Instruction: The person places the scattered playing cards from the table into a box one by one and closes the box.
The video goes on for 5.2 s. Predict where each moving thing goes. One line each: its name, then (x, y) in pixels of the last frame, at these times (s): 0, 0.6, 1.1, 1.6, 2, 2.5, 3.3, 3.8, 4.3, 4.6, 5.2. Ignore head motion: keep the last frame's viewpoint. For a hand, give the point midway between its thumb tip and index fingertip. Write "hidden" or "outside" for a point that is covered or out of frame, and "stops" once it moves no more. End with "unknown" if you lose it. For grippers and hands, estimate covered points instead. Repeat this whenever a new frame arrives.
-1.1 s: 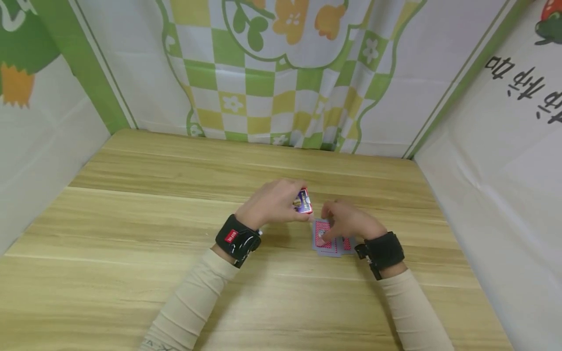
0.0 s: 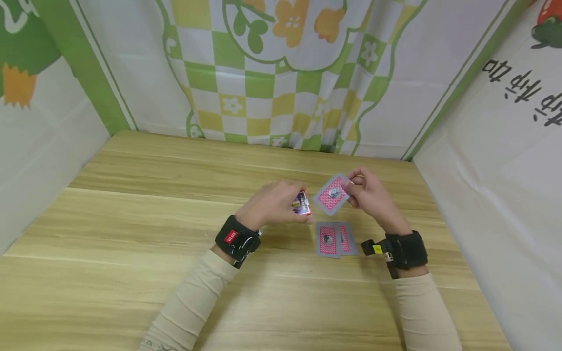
red-backed playing card: (333, 194) (325, 192) (313, 202) hidden hidden hidden hidden hidden hidden hidden hidden
red-backed playing card: (328, 240) (328, 240) (328, 240) (328, 240) (328, 242) (325, 240) (338, 197) (328, 191) (327, 193) (321, 197) hidden
right hand: (334, 183) (326, 180) (307, 193) (308, 198) (320, 233) (319, 231) (330, 186) (325, 184) (324, 184) (316, 194) (309, 202)

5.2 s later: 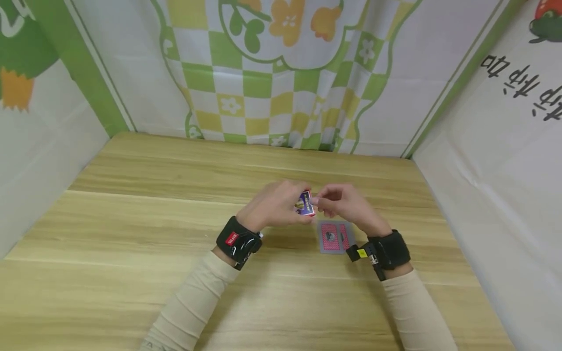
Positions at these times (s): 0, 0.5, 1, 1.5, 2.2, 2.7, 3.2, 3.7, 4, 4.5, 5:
red-backed playing card: (330, 237) (331, 237) (331, 232) (334, 203) (329, 192) (323, 191) (315, 190) (312, 193) (312, 191) (313, 192) (314, 197)
right hand: (308, 201) (321, 227) (324, 224) (324, 194) (322, 180) (317, 184) (307, 186) (305, 194) (309, 189) (311, 193) (309, 201)

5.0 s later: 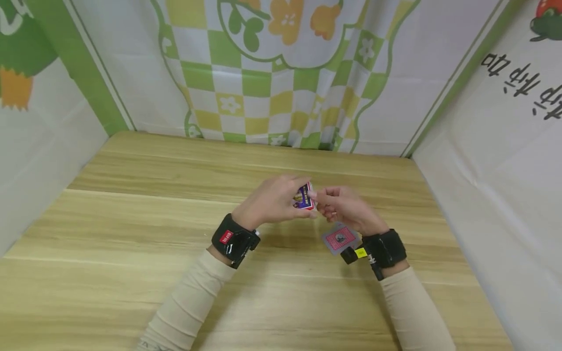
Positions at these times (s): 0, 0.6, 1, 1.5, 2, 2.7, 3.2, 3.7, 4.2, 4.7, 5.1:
red-backed playing card: (340, 238) (340, 237) (338, 239) (338, 193) (336, 207) (335, 208) (326, 198) (314, 200) hidden hidden hidden
red-backed playing card: (347, 241) (347, 241) (347, 241) (347, 241) (347, 241) (347, 241) (347, 241) (347, 241) (347, 241) (342, 236) (342, 208)
right hand: (309, 200) (338, 232) (335, 232) (330, 194) (326, 201) (325, 202) (319, 196) (314, 197) (320, 210) (331, 232) (333, 197)

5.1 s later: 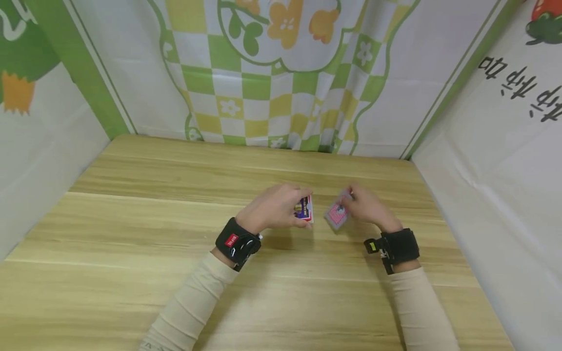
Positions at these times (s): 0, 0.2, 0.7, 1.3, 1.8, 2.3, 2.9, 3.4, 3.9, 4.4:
purple playing card box: (298, 210) (297, 210) (297, 208) (298, 208) (298, 209) (300, 211) (299, 206) (293, 199) (298, 201) (300, 193)
red-backed playing card: (340, 210) (339, 195) (327, 200) (328, 198) (328, 199) (328, 193) (322, 191) (312, 190) (312, 193) hidden
left hand: (304, 210) (304, 211) (304, 213) (304, 214) (305, 212) (309, 213) (306, 209) (301, 200) (305, 202) (303, 189)
right hand: (333, 199) (330, 186) (317, 186) (318, 181) (318, 183) (319, 178) (316, 178) (317, 181) (305, 191) (300, 193)

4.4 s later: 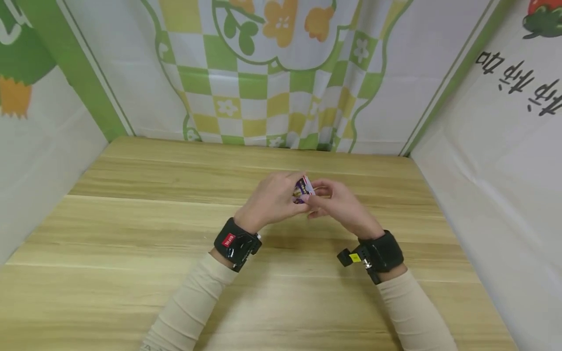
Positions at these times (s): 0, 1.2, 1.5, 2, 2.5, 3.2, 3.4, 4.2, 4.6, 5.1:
purple playing card box: (298, 192) (319, 178) (309, 183) (310, 185) (297, 182) stops
left hand: (301, 188) (303, 168) (301, 169) (301, 168) (306, 183) stops
right hand: (298, 192) (326, 163) (319, 167) (322, 165) (305, 177) stops

